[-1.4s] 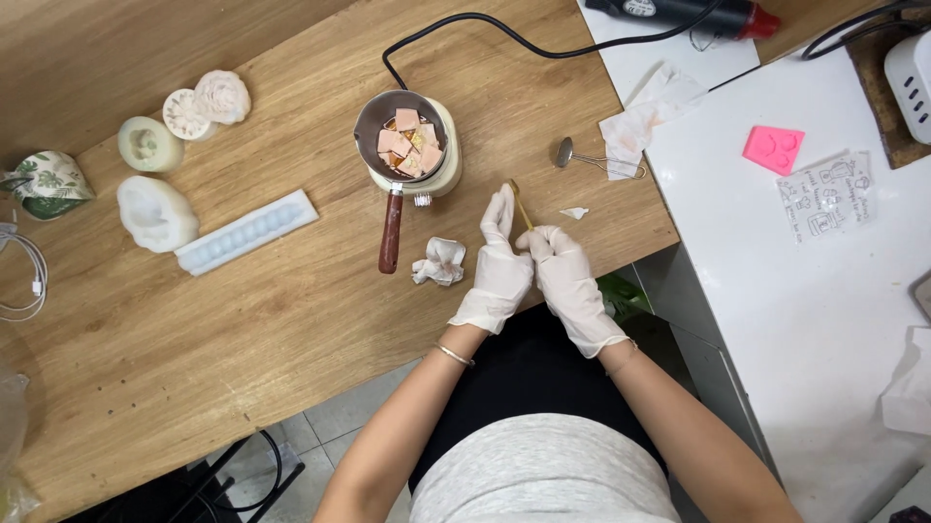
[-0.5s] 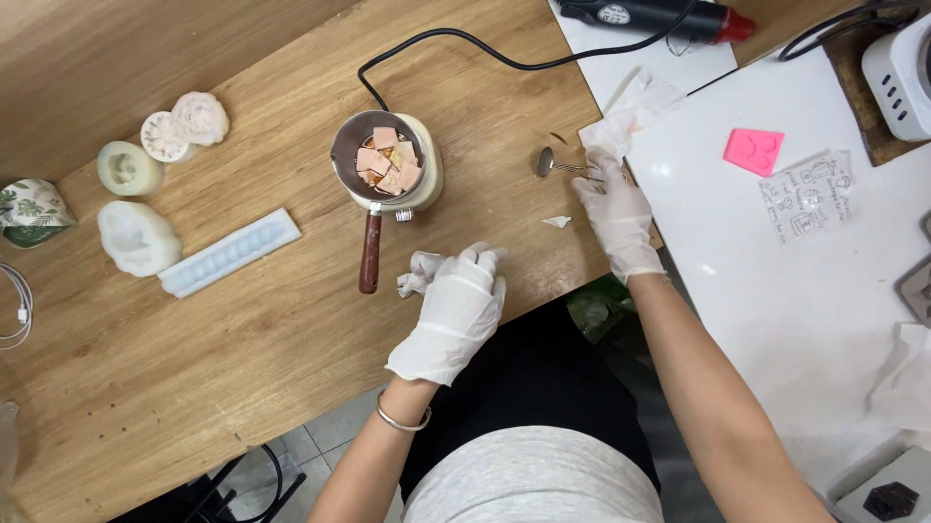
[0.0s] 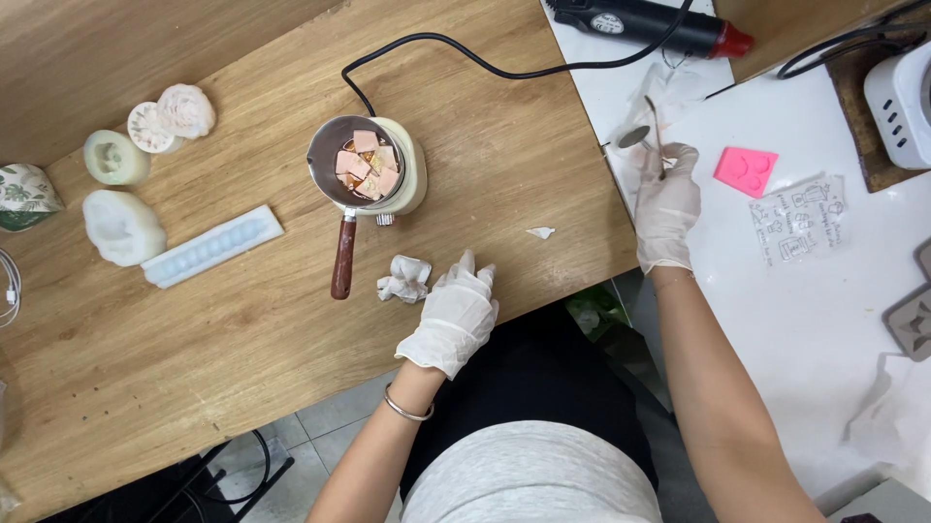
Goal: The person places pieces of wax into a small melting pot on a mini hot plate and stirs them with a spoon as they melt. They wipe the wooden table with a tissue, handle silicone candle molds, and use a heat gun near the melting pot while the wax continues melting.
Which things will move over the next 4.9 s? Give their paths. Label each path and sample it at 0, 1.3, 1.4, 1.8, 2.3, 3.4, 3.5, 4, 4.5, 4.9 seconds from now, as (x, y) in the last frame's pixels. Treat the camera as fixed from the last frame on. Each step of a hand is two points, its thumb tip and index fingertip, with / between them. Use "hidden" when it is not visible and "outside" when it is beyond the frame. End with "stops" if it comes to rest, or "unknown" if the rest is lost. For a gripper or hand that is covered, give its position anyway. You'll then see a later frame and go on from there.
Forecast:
small gold spoon: (658, 134) (567, 191) (562, 205) (529, 235) (403, 195) (604, 197) stops
crumpled white tissue: (404, 279) (404, 279) (404, 279) (404, 279) (404, 279) (404, 279) (404, 279) (475, 152) (455, 197) (472, 53)
left hand: (491, 303)/(487, 269) (531, 266)/(493, 208) (535, 265)/(494, 208) (538, 259)/(494, 206) (380, 230)/(291, 163) (421, 363)/(402, 381) (427, 358)/(412, 373) (395, 377)/(394, 391) (410, 375)/(404, 387) (494, 279)/(477, 244)
right hand: (646, 153)/(659, 157) (579, 197)/(582, 192) (571, 210)/(576, 205) (534, 246)/(537, 247) (401, 220)/(406, 210) (554, 209)/(555, 197) (459, 275)/(454, 253) (477, 162)/(466, 149) (451, 204)/(450, 206) (470, 48)/(476, 51)

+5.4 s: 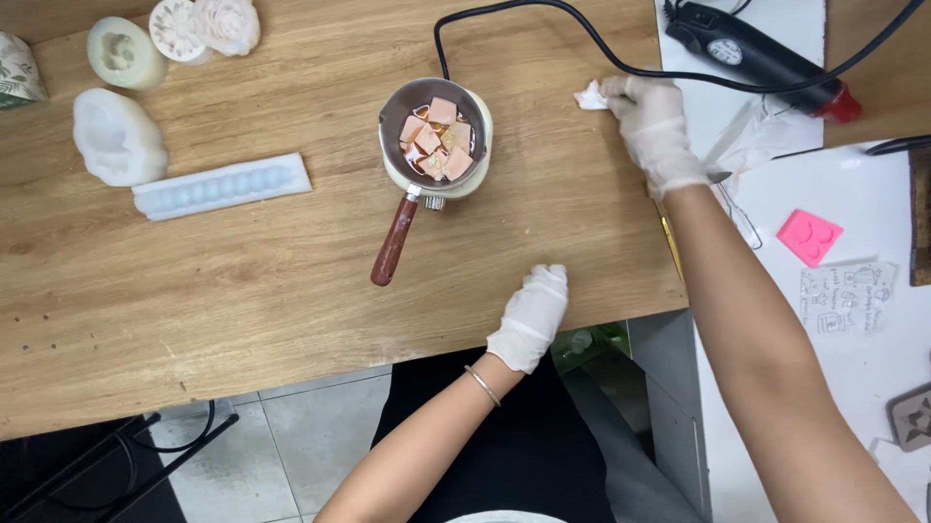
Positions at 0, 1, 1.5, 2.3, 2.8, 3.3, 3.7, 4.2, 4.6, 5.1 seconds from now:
crumpled white tissue: (594, 96) (504, 253) (493, 188) (608, 243) (544, 289) (542, 296) (461, 358) (515, 282) (407, 332) (390, 251)
left hand: (552, 291)/(552, 280) (381, 295)/(369, 282) (363, 325)/(361, 314) (374, 329)/(376, 320) (414, 363)/(420, 354) (493, 359)/(503, 366) (458, 336)/(462, 327) (358, 360)/(361, 352) (365, 362)/(369, 353) (374, 268)/(356, 259)
right hand: (608, 99)/(604, 89) (507, 247)/(504, 242) (491, 197)/(497, 189) (613, 254)/(613, 247) (552, 308)/(554, 300) (555, 316)/(555, 312) (486, 386)/(462, 360) (518, 306)/(520, 293) (415, 358)/(410, 341) (402, 270)/(401, 263)

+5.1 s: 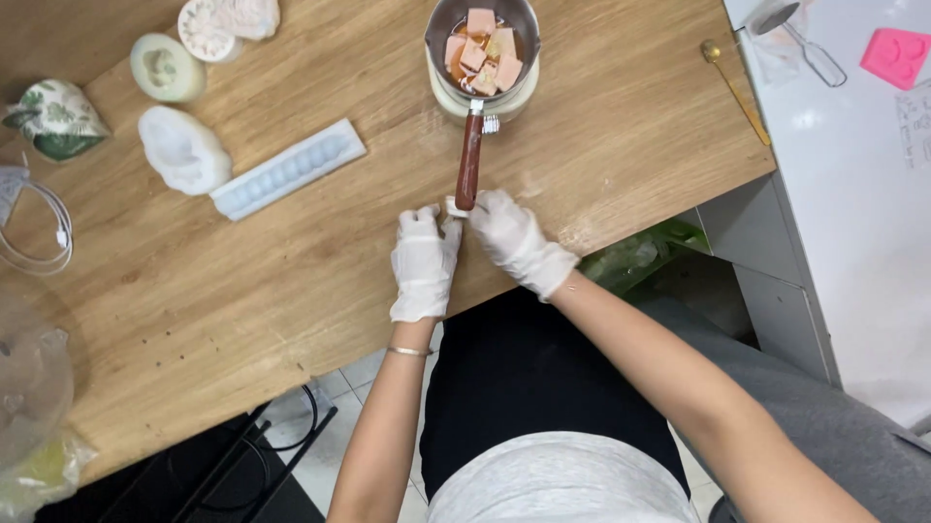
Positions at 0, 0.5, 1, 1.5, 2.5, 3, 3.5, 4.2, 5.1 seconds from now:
crumpled white tissue: (458, 208) (453, 210) (450, 181) (496, 199) (520, 221) stops
long silicone mold with blue twisted candle: (288, 170) (288, 170) (288, 170) (316, 171) (777, 218) outside outside outside outside
left hand: (453, 218)/(434, 214) (389, 295)/(380, 303) (344, 298)/(326, 296) (320, 192)/(296, 158) outside/(908, 212) outside outside outside outside
right hand: (477, 219)/(476, 212) (458, 217)/(459, 222) (441, 182)/(445, 197) (495, 216)/(484, 198) (881, 248)/(814, 225) outside outside outside outside

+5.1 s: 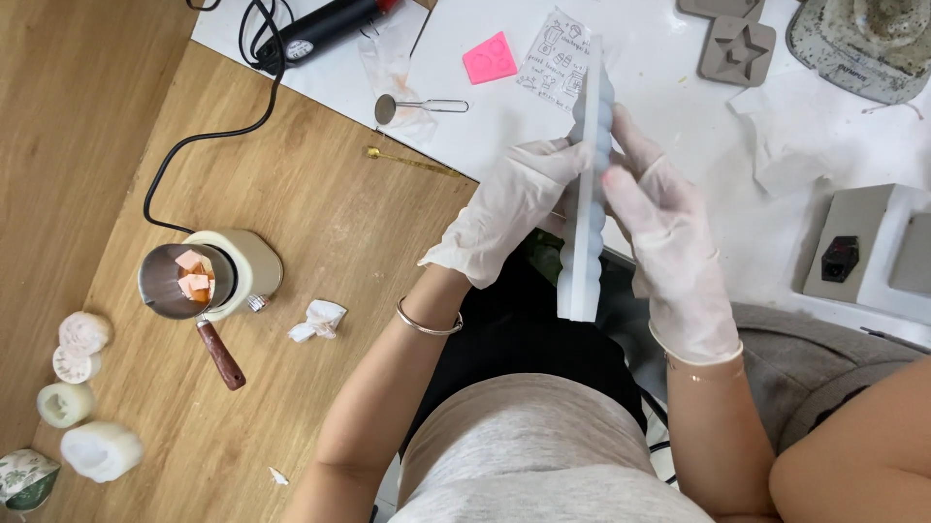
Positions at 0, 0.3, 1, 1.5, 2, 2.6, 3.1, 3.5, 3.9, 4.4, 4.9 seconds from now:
long silicone mold with blue twisted candle: (588, 189) (574, 198) (547, 181) (546, 179) (537, 174) (540, 166) (538, 166) (549, 166) (577, 158) (640, 146) (643, 168)
left hand: (594, 151)/(609, 168) (580, 128)/(588, 156) (557, 138)/(556, 129) (540, 140)/(559, 144) (583, 231)/(570, 163) (560, 246)/(533, 114) (566, 268)/(522, 111) (536, 276)/(543, 142) (552, 257)/(578, 130) (610, 225)/(643, 143) (642, 126)/(647, 127)
right hand: (606, 174)/(616, 118) (577, 279)/(591, 172) (550, 233)/(546, 214) (583, 234)/(578, 205) (587, 239)/(581, 226) (627, 226)/(641, 185) (594, 213)/(588, 175) (628, 216)/(626, 200) (657, 219)/(653, 205) (701, 213)/(687, 206) (665, 212)/(670, 192)

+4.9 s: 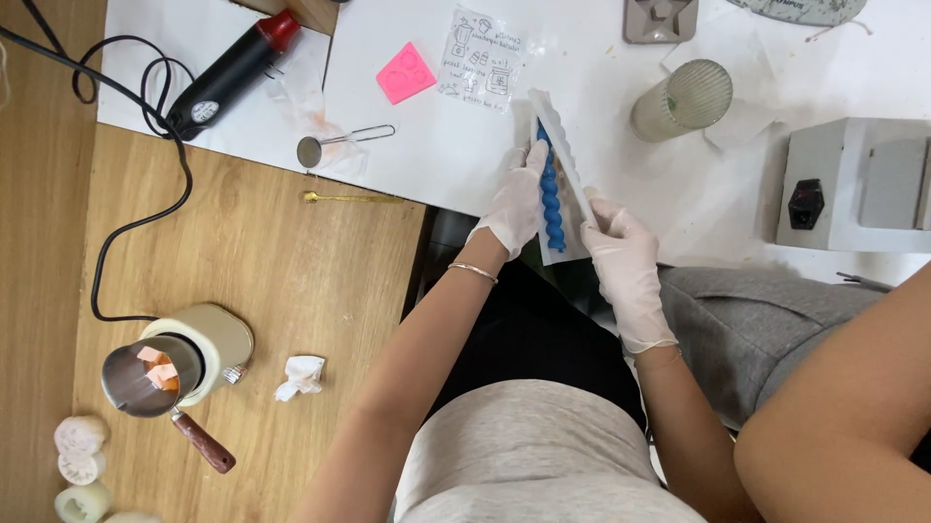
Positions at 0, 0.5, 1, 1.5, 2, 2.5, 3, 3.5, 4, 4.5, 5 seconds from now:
crumpled white tissue: (301, 378) (301, 378) (301, 378) (301, 378) (301, 378) (283, 438) outside (225, 505) outside outside outside
long silicone mold with blue twisted candle: (556, 180) (577, 183) (587, 181) (585, 179) (585, 179) hidden hidden hidden hidden hidden hidden
left hand: (541, 142)/(551, 138) (561, 152)/(576, 151) (566, 153)/(587, 147) (521, 202)/(533, 192) (396, 419)/(396, 400) outside outside outside outside outside outside
right hand: (586, 219)/(588, 197) (616, 181)/(612, 173) (623, 178)/(618, 176) (623, 185)/(629, 166) (421, 358)/(405, 345) (287, 443)/(279, 431) outside (235, 494)/(215, 504) outside outside outside

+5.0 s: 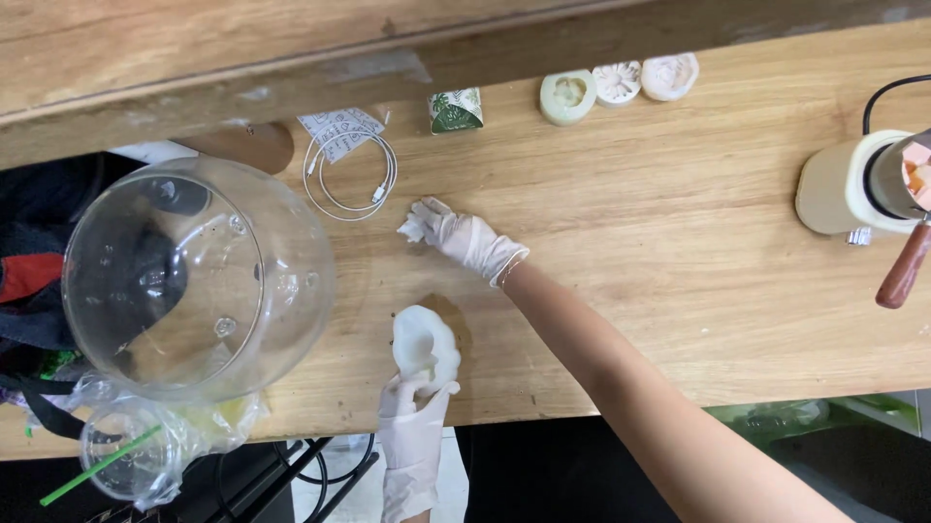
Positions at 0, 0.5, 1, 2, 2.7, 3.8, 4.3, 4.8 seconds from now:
crumpled white tissue: (415, 227) (627, 248) (751, 287) (538, 244) (784, 259) hidden (641, 202) (581, 111)
large oval white silicone mold: (425, 346) (447, 293) stops
round pale green silicone mold: (567, 96) (567, 96) (567, 96) (567, 96) hidden (520, 233) (519, 228) (518, 224)
round white flower silicone mold: (617, 81) (617, 81) (617, 81) (617, 81) hidden hidden (627, 102) (490, 115)
left hand: (456, 391)/(431, 378) (470, 336)/(449, 322) (570, 370)/(572, 341) (563, 360)/(554, 334) (551, 143)/(517, 138) (564, 236)/(534, 200) (655, 124)/(648, 56) (540, 132)/(494, 61)
right hand: (430, 230)/(413, 212) (646, 258)/(619, 248) (765, 296)/(772, 282) (546, 258)/(545, 232) (809, 282)/(811, 250) (543, 105)/(539, 98) (641, 223)/(655, 202) (587, 131)/(588, 93)

